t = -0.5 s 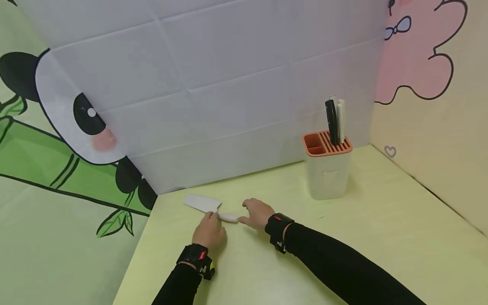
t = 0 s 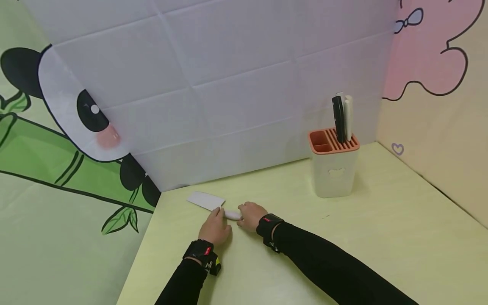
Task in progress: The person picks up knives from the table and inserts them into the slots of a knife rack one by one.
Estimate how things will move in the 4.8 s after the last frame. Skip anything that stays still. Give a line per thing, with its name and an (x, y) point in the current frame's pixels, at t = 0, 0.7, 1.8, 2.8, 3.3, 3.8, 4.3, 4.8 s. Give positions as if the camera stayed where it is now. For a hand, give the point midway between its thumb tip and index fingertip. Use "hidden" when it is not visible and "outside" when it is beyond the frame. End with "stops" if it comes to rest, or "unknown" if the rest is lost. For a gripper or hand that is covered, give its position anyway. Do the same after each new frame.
white cleaver knife: (213, 204) (215, 203) (224, 205) (223, 213) (224, 212) (224, 207) (262, 182) (266, 182)
left hand: (219, 216) (222, 215) (240, 214) (246, 218) (249, 215) (253, 191) (257, 180) (261, 177)
right hand: (232, 215) (235, 216) (253, 214) (255, 220) (254, 214) (250, 192) (252, 179) (255, 178)

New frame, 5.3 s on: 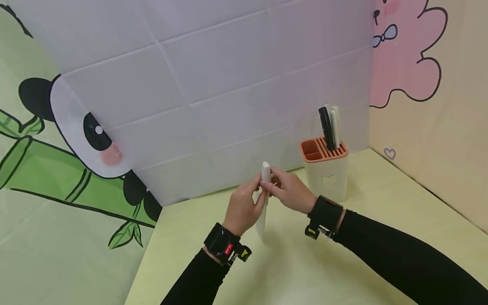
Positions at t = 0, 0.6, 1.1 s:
white cleaver knife: (263, 206) (299, 163) (317, 136)
left hand: (258, 182) (259, 167) (266, 161)
right hand: (255, 180) (289, 145) (307, 113)

